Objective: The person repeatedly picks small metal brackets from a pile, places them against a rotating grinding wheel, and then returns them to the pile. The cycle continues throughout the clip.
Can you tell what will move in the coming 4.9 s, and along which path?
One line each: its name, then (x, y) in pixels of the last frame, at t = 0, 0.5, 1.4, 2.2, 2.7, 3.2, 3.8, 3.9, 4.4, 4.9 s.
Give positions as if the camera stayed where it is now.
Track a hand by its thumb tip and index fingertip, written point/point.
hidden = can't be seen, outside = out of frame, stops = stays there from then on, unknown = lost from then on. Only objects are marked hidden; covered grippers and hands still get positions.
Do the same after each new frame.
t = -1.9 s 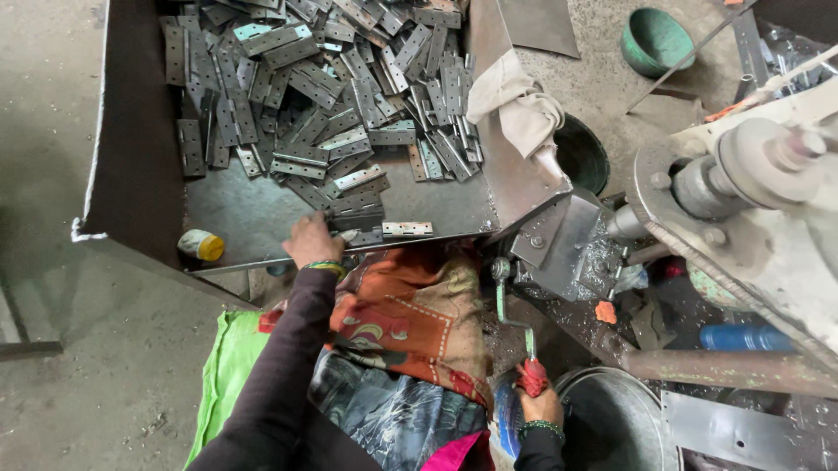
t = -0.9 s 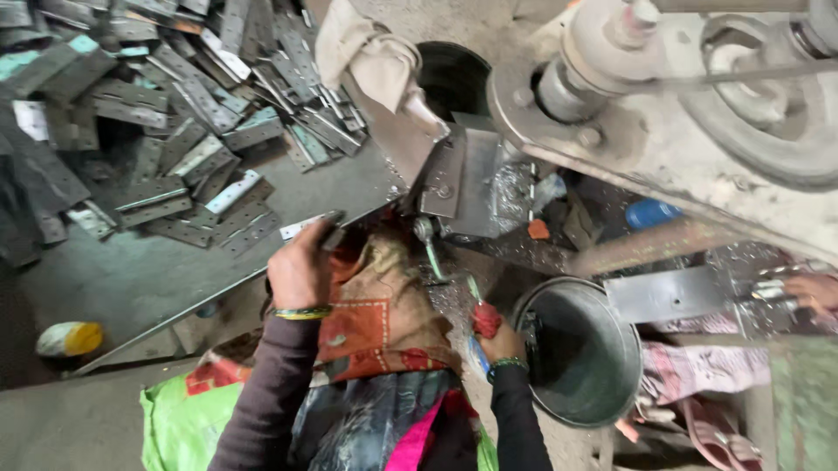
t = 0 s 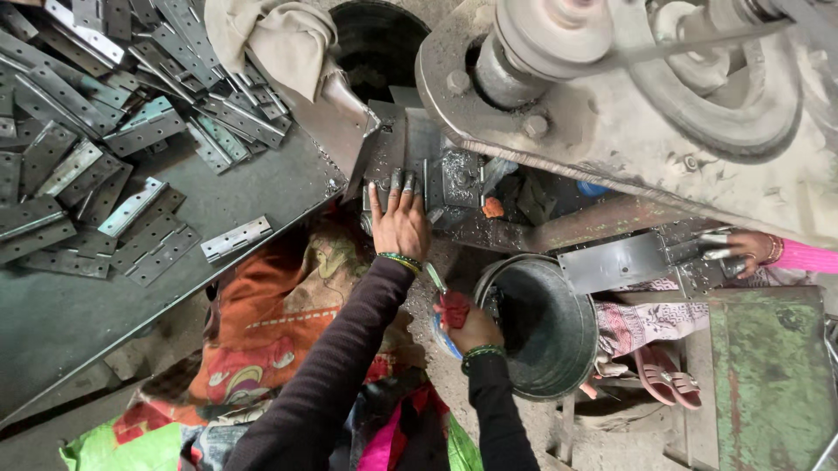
dark steel hinge: (419, 190) (417, 189) (420, 171) (420, 147) (419, 136) (422, 220) (420, 187) stops
left hand: (421, 215)/(417, 185) (417, 217)/(417, 194) (417, 205)/(418, 183) (416, 181)/(421, 154) (415, 164)/(418, 149) (405, 238)/(414, 217) (437, 226)/(437, 211) (435, 206)/(433, 194) (418, 200)/(419, 185) (421, 219)/(417, 193)
right hand: (447, 323)/(464, 307) (450, 324)/(458, 307) (437, 317)/(445, 304) (450, 319)/(458, 298) (443, 322)/(449, 308) (445, 315)/(459, 295) (441, 316)/(443, 289) (439, 317)/(442, 291) (440, 319)/(447, 301) (448, 321)/(451, 297)

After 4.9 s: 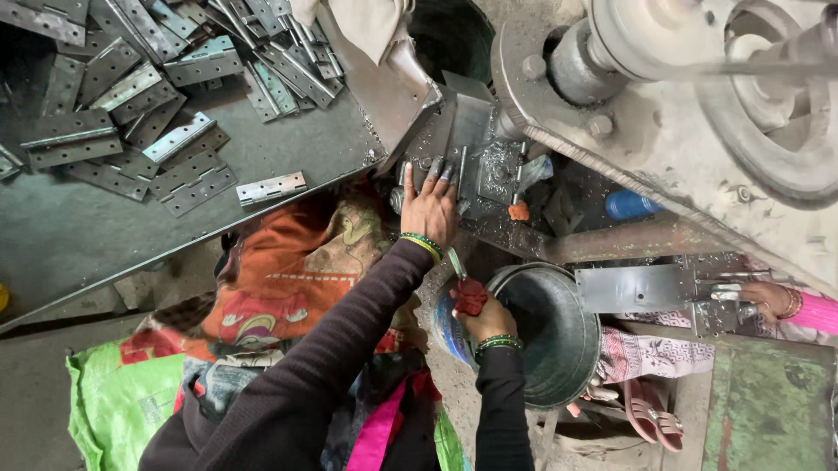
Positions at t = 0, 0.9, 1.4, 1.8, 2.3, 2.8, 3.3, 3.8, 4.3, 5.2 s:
dark steel hinge: (458, 173) (462, 156) (465, 145) (464, 144) (465, 140) (467, 125) hidden hidden hidden hidden
shiny silver hinge: (271, 188) (271, 188) (271, 188) (271, 188) (271, 188) (271, 188) (271, 188) (276, 181) (260, 179) (242, 166)
left hand: (451, 208)/(451, 182) (451, 196)/(450, 179) (450, 184)/(454, 162) (454, 188)/(453, 167) (449, 186)/(455, 159) (450, 185)/(459, 162) (405, 224)/(415, 202) (261, 180)/(268, 166) (261, 186)/(252, 173) (254, 179)/(235, 148)

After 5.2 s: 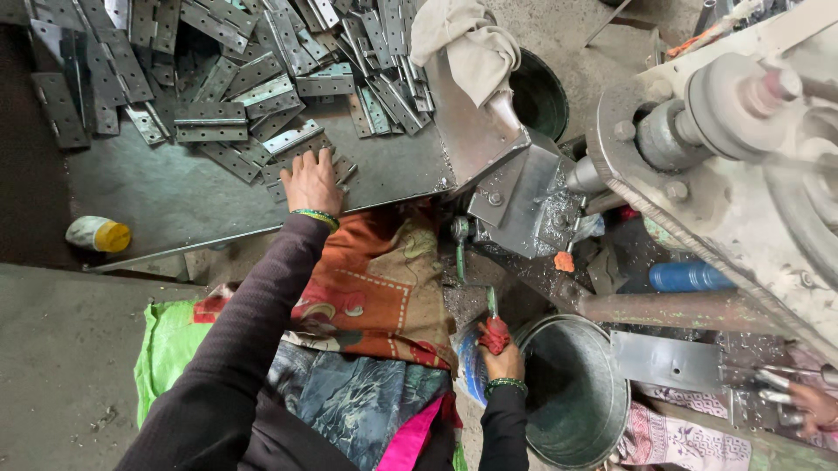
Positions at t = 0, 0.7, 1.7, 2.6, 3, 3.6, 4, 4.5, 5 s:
shiny silver hinge: (333, 174) (329, 173) (509, 229) (517, 220) (517, 216) (519, 210) (524, 203) (528, 195) (529, 192)
left hand: (333, 187)/(326, 158) (327, 190)/(326, 179) (496, 246)/(506, 225) (503, 240)/(507, 222) (495, 242)/(504, 225) (503, 236)/(507, 224) (501, 236)/(505, 220) (509, 224)/(512, 205) (503, 224)/(509, 206)

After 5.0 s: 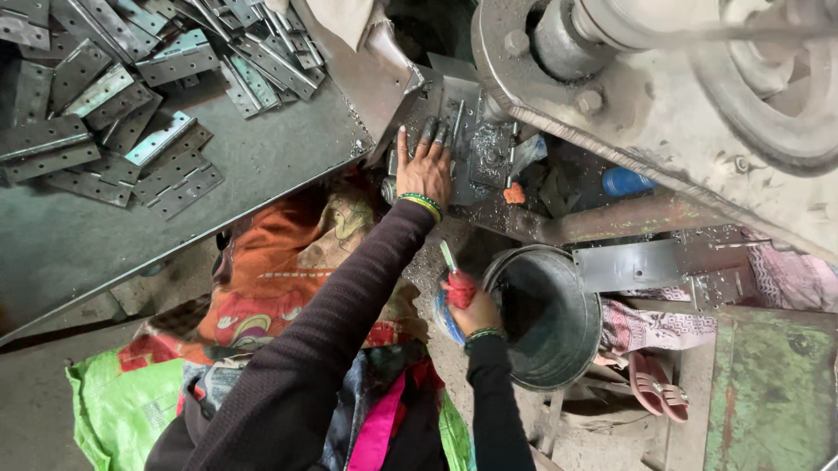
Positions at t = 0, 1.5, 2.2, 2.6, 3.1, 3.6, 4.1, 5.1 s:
shiny silver hinge: (456, 127) (439, 185) (435, 175) (444, 159) (445, 156) (447, 148) (452, 141) (453, 128)
left hand: (439, 168)/(442, 147) (424, 203)/(441, 191) (429, 195)/(436, 163) (441, 185)/(440, 162) (437, 191)/(440, 168) (435, 187)/(439, 167) (438, 189)/(443, 165) (441, 181)/(443, 158)
right hand: (448, 299)/(452, 282) (451, 297)/(470, 277) (450, 300)/(468, 274) (444, 299)/(457, 291) (451, 301)/(465, 286) (457, 301)/(474, 282) (447, 292)/(450, 273) (448, 300)/(459, 283)

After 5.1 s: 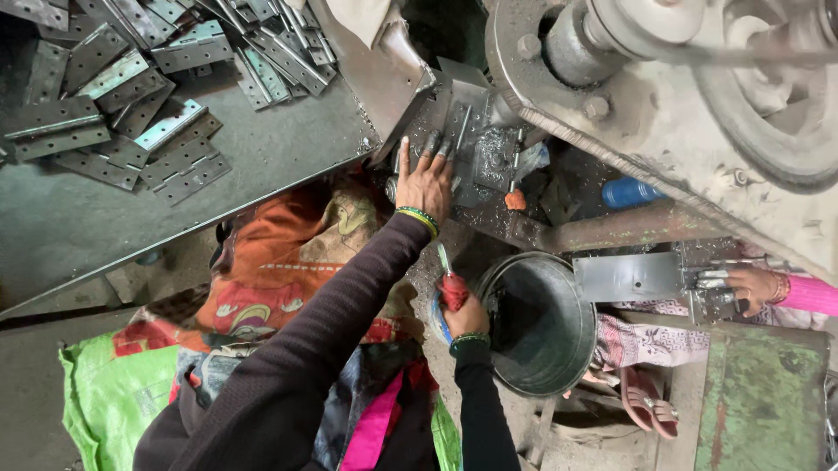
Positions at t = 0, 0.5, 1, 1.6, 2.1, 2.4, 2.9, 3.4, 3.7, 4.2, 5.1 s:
shiny silver hinge: (460, 132) (466, 115) (466, 94) hidden hidden hidden hidden hidden hidden hidden hidden
grey steel hinge: (186, 174) (186, 174) (186, 174) (189, 161) (200, 170) (199, 172) (435, 164) (458, 184) (461, 166) (460, 155) (457, 145)
left hand: (446, 184)/(448, 161) (453, 167)/(454, 144) (461, 174)/(465, 131) (217, 175)/(177, 135) (205, 191)/(174, 160) (206, 194)/(186, 181) (429, 187)/(450, 169) (447, 195)/(448, 170) (454, 169)/(454, 147) (451, 171)/(455, 142) (444, 168)/(451, 145)

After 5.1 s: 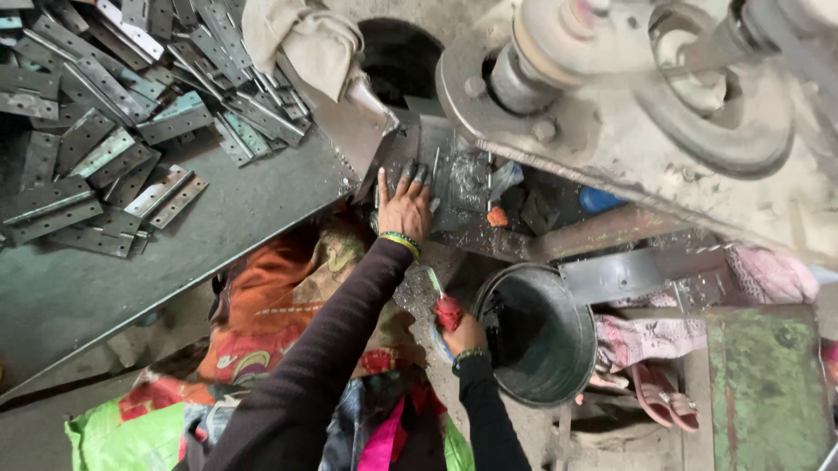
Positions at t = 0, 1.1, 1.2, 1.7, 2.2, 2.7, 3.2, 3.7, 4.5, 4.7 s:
grey steel hinge: (431, 174) (435, 151) (436, 150) (434, 214) (437, 182) (431, 211) (432, 191) (429, 188) (432, 174) (431, 170)
left hand: (422, 197)/(426, 174) (434, 178)/(434, 154) (435, 185)/(433, 161) (433, 241)/(427, 204) (434, 191)/(435, 180) (434, 225)/(429, 192) (430, 217)/(428, 190) (426, 214)/(423, 202) (424, 215)/(425, 192) (422, 211)/(424, 189)
right hand: (437, 321)/(442, 307) (437, 326)/(445, 314) (439, 326)/(447, 315) (444, 324)/(460, 306) (437, 321)/(441, 301) (440, 320)/(449, 298) (436, 323)/(439, 306) (441, 327)/(452, 312) (437, 322)/(446, 309) (451, 326)/(460, 307)

